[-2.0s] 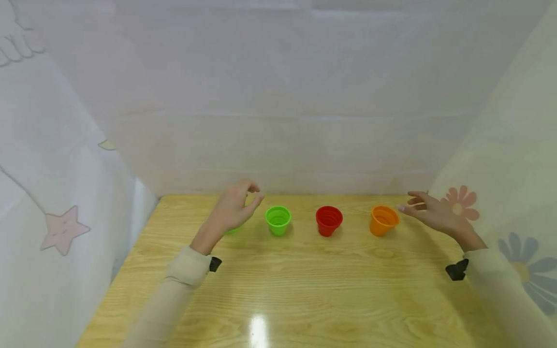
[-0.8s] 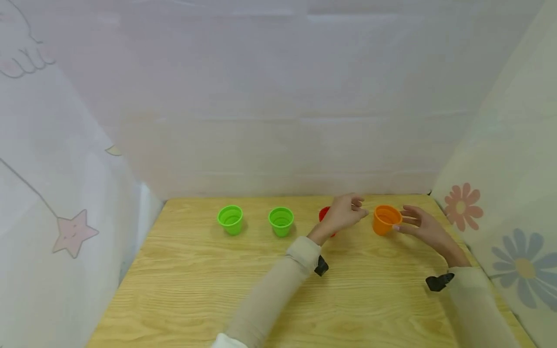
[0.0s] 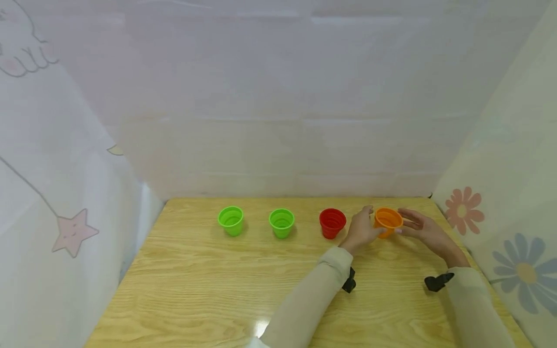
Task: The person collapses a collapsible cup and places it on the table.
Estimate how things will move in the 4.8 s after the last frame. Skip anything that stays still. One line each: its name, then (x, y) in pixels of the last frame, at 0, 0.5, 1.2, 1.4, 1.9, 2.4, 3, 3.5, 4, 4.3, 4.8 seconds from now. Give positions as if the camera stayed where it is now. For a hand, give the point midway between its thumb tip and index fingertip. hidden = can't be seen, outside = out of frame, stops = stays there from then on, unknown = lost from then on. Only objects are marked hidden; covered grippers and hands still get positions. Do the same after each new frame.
orange collapsible cup: (387, 221) (388, 220) (390, 217) (388, 214) (360, 212) (322, 224) (313, 230) (310, 236) (306, 237) (304, 242) (302, 248)
left hand: (373, 217) (374, 220) (379, 216) (378, 213) (348, 212) (310, 225) (298, 230) (296, 235) (292, 235) (291, 234) (290, 240)
right hand: (391, 219) (386, 222) (388, 218) (387, 215) (360, 215) (323, 227) (311, 232) (309, 239) stops

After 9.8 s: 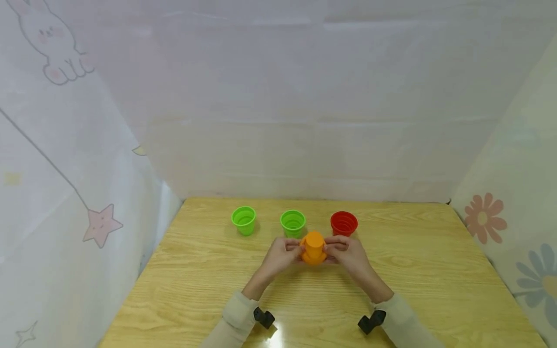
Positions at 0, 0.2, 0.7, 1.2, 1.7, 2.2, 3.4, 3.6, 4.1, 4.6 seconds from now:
orange collapsible cup: (314, 248) (316, 252) (313, 263) (312, 255) (314, 258) (315, 269) (313, 256) (314, 257) stops
left hand: (299, 247) (298, 247) (302, 251) (297, 245) (299, 246) (307, 257) (298, 248) (299, 250) stops
right hand: (317, 244) (319, 246) (313, 252) (317, 246) (317, 248) (314, 255) (316, 249) stops

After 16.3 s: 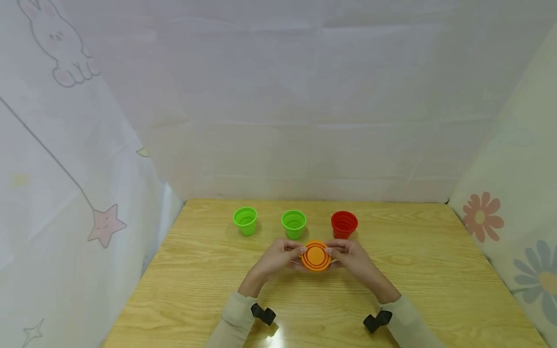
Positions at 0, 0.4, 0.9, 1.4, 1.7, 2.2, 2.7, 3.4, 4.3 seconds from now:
orange collapsible cup: (316, 256) (317, 258) (318, 258) (321, 259) (324, 259) (324, 257) (321, 254) (324, 255) (326, 251)
right hand: (317, 248) (315, 251) (319, 251) (320, 255) (321, 255) (321, 255) (324, 252) (326, 252) (331, 247)

